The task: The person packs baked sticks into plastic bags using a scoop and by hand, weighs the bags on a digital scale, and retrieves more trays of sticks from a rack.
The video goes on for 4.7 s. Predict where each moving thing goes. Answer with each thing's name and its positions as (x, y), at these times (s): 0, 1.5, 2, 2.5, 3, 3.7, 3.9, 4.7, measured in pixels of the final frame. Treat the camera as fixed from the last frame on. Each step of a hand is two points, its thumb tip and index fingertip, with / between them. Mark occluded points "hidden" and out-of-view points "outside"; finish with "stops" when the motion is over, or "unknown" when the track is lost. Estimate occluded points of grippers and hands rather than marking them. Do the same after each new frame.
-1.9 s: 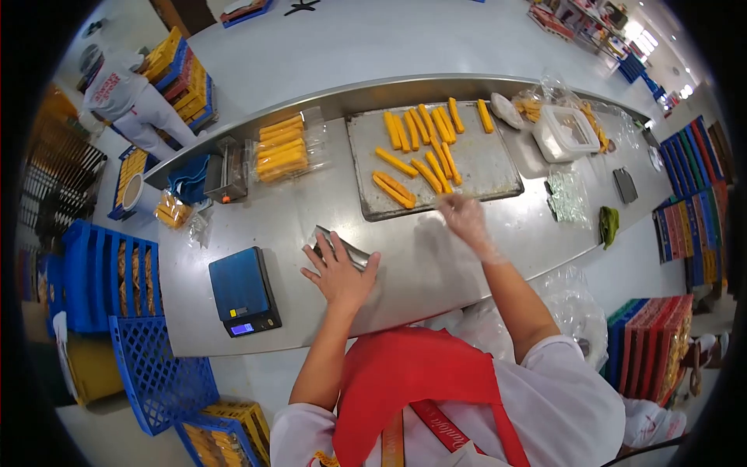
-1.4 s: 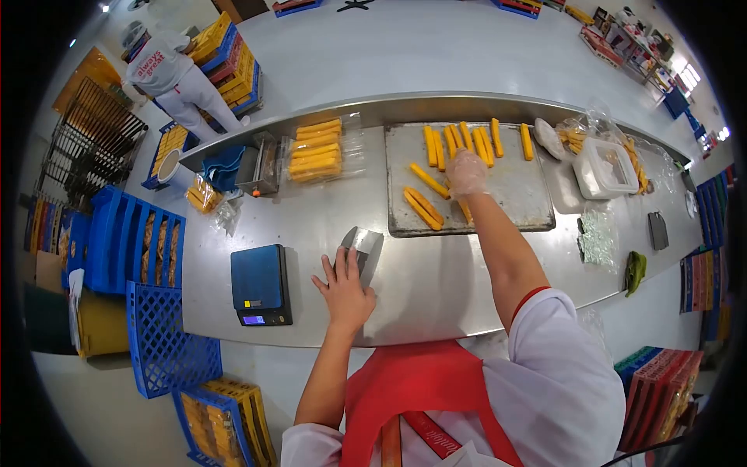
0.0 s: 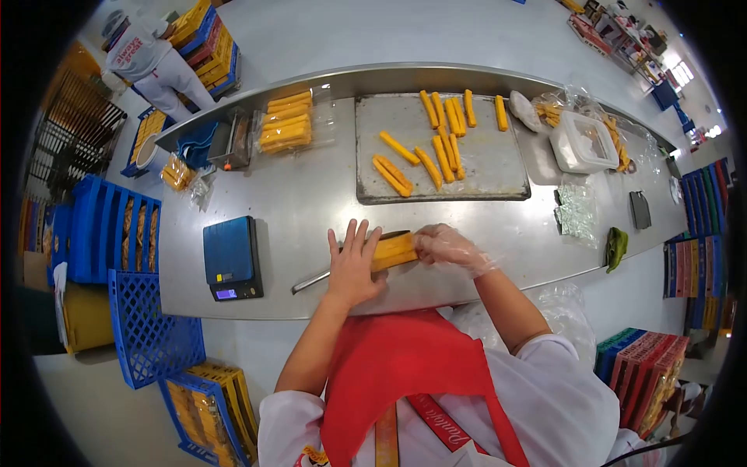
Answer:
metal scoop: (383, 251) (381, 256) (389, 258) (396, 255) stops
bunch of yellow baked sticks: (437, 111) (430, 194) (400, 255) stops
yellow baked stick: (399, 147) (399, 147) (399, 147) (399, 147) (412, 172) (404, 247) (404, 247) hidden
yellow baked stick: (501, 113) (501, 113) (501, 113) (501, 113) (501, 113) (501, 113) (501, 113) (413, 257)
left hand: (378, 275)/(380, 232) (383, 278)/(379, 228) (389, 278)/(384, 226) (395, 277)/(389, 225) stops
right hand: (419, 235)/(422, 242) (451, 210)/(450, 180) (405, 271)/(408, 230) (409, 163)/(412, 160) (437, 189)/(433, 188) (435, 212)/(437, 212) (486, 140)/(492, 142) (440, 259)/(429, 244)

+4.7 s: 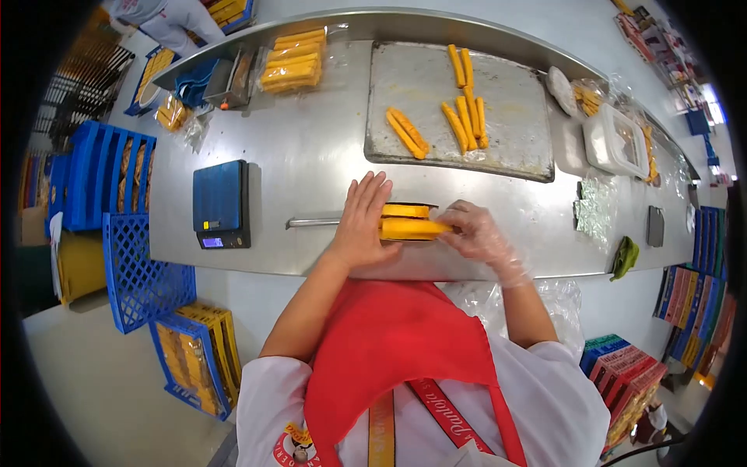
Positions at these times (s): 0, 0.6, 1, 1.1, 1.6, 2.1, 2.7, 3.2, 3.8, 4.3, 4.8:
yellow baked stick: (416, 226) (399, 217) hidden hidden hidden hidden hidden hidden hidden hidden hidden
yellow baked stick: (404, 135) (404, 135) (404, 135) (404, 135) (404, 135) (404, 135) (404, 135) (404, 135) (401, 134) (419, 144) (421, 227)
left hand: (398, 241)/(392, 183) (285, 251)/(280, 256) (286, 337)/(271, 337) (302, 340)/(290, 340) (295, 336)/(280, 332) (297, 344)/(285, 341) (296, 328)/(285, 323) (300, 348)/(288, 344) (302, 341)/(290, 335) (308, 341)/(297, 335) (309, 333)/(299, 327)
right hand: (445, 234)/(437, 215) (445, 151)/(446, 148) (415, 142)/(424, 140) (422, 137)/(432, 135) (451, 84)/(458, 81) (482, 95)/(490, 91) (484, 134)/(485, 132) (463, 87)/(472, 89) (417, 146)/(422, 134) (442, 149)/(436, 160) (446, 227)/(445, 228)

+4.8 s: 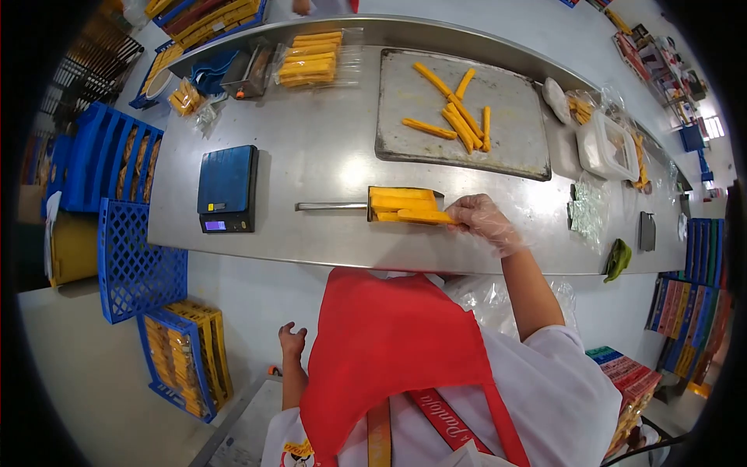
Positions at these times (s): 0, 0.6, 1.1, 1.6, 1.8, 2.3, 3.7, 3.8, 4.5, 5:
clear plastic bag for baked sticks: hidden hidden hidden hidden hidden hidden hidden (563, 381) (540, 350) (504, 332)
yellow baked stick: (425, 216) (401, 220) (401, 220) (401, 220) (401, 220) (401, 220) hidden hidden hidden hidden
small silver sachet: hidden hidden hidden hidden (579, 195) (596, 251) (558, 399) (557, 396) (546, 367) (542, 365)
left hand: (304, 330)/(293, 324) (309, 320)/(298, 312) (293, 301)/(290, 307) (274, 295)/(272, 294) (277, 295)/(275, 293) (285, 285)/(283, 283) (556, 387)/(567, 386) (559, 373)/(572, 364) (526, 353)/(531, 346) (484, 332)/(515, 311)
right hand: (449, 214)/(448, 217) (450, 211)/(449, 211) (569, 230)/(568, 231) (578, 204)/(591, 197) (573, 199)/(581, 194) (606, 246)/(602, 244) (555, 389)/(563, 385) (568, 387)/(571, 384) (561, 354)/(558, 354) (550, 359)/(546, 344)

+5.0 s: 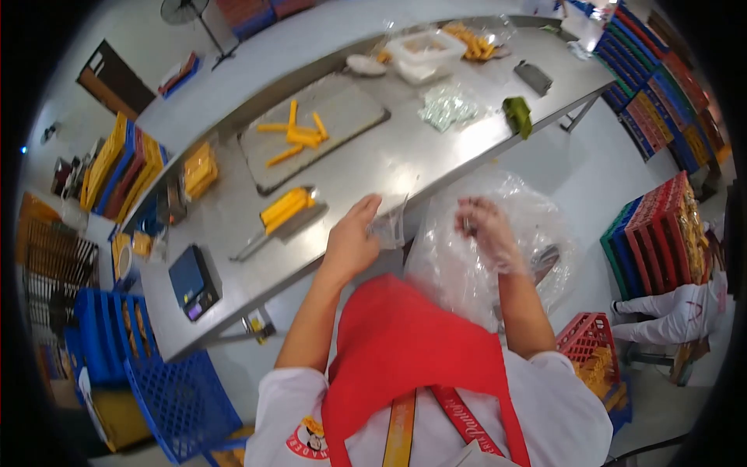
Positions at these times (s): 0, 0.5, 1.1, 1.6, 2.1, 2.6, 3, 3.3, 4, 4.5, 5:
metal scoop: (282, 214) (282, 214) (282, 214) (289, 226) (256, 220) (276, 214) (262, 217) (305, 202) (263, 201) (240, 224) (240, 224)
clear plastic bag for baked sticks: (390, 222) (343, 263) (227, 244) (236, 221) (259, 222) (267, 220) (267, 224) (268, 229) (182, 261) (179, 271) (179, 271)
bunch of yellow baked sticks: (287, 209) (287, 209) (287, 209) (290, 224) (255, 220) hidden hidden hidden hidden hidden hidden
yellow baked stick: (285, 155) (285, 155) (285, 155) (285, 155) (285, 155) (285, 155) (285, 155) (285, 155) (285, 155) (285, 155) (261, 149)
small silver sachet: (469, 223) (358, 187) (257, 204) (211, 214) hidden hidden hidden hidden hidden hidden hidden
left hand: (369, 233)/(380, 199) (312, 283)/(314, 244) (208, 252)/(204, 222) (247, 243)/(252, 210) (291, 232)/(286, 202) (263, 232)/(261, 202) (266, 234)/(264, 204) (263, 238)/(259, 212) (185, 268)/(162, 243) (271, 378)/(253, 386) (321, 388)/(319, 395)
right hand: (462, 208)/(457, 205) (361, 189)/(356, 194) (275, 215)/(279, 235) (328, 220)/(333, 232) (288, 216)/(300, 221) (337, 200)/(337, 195) (293, 208)/(303, 206) (347, 175)/(359, 175) (304, 174)/(312, 178) (287, 153)/(289, 149) (265, 151)/(273, 151)

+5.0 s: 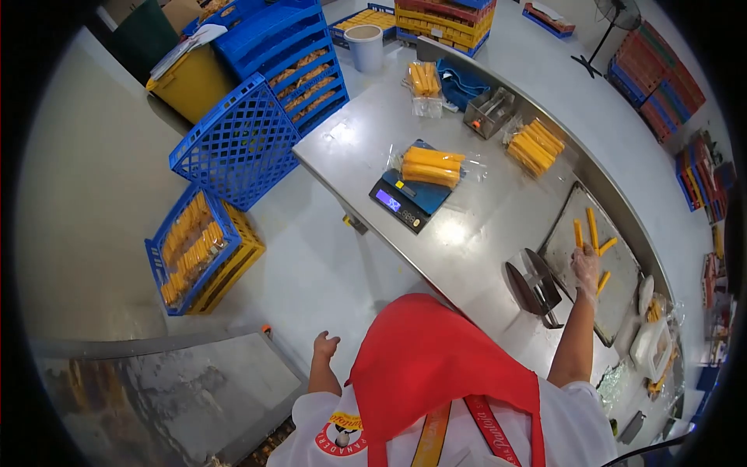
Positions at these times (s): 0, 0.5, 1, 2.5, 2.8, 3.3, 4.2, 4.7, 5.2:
yellow baked stick: (578, 235) (464, 162) (437, 155) (437, 155) (437, 155) hidden hidden hidden hidden
yellow baked stick: hidden hidden hidden (564, 217) (507, 167) (439, 153) (441, 152) (436, 151) (415, 152)
left hand: (339, 339)/(326, 332) (330, 328)/(320, 321) (327, 341)/(318, 332) (329, 325)/(320, 318) (330, 327)/(321, 321) (327, 339)/(316, 333) (302, 293)/(288, 281) (320, 233)/(310, 207) (320, 267)/(310, 246)
right hand: (580, 246)/(577, 250) (482, 177)/(481, 164) (523, 188)/(528, 179) (581, 229)/(581, 227) (536, 179)/(534, 177) (463, 152)/(466, 154) (461, 169)/(462, 145) (461, 171)/(460, 161) (416, 154)/(419, 147)

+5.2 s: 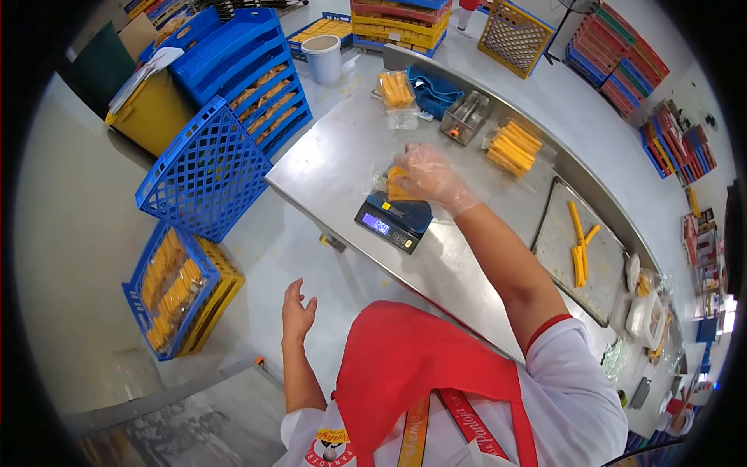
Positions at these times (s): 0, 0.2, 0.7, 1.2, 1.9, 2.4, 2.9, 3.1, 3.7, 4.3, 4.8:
clear plastic bag for baked sticks: (404, 186) (404, 186) (404, 186) (404, 186) (404, 186) (404, 186) (421, 184) (420, 183) (431, 204) (453, 277) (453, 293)
yellow baked stick: (403, 173) (432, 176) (513, 190) (522, 192) (562, 251) (490, 194) (432, 170) (430, 168) (527, 180) (513, 250) (527, 284)
left hand: (314, 301)/(299, 280) (310, 317)/(295, 298) (311, 357)/(298, 352) (310, 334)/(298, 327) (311, 346)/(299, 340) (303, 262)/(282, 239) (397, 203)/(406, 150) (401, 197)/(412, 152) (415, 194)/(434, 189) (445, 261)/(457, 260) (444, 281)/(455, 277)
right hand: (404, 176)/(406, 167) (394, 175)/(399, 170) (530, 148)/(524, 148) (557, 180)/(552, 189) (577, 262)/(576, 270) (518, 203)/(515, 206) (446, 188)/(456, 169) (445, 188)/(451, 168) (540, 196)/(539, 179) (535, 258)/(531, 246) (543, 294)/(539, 281)

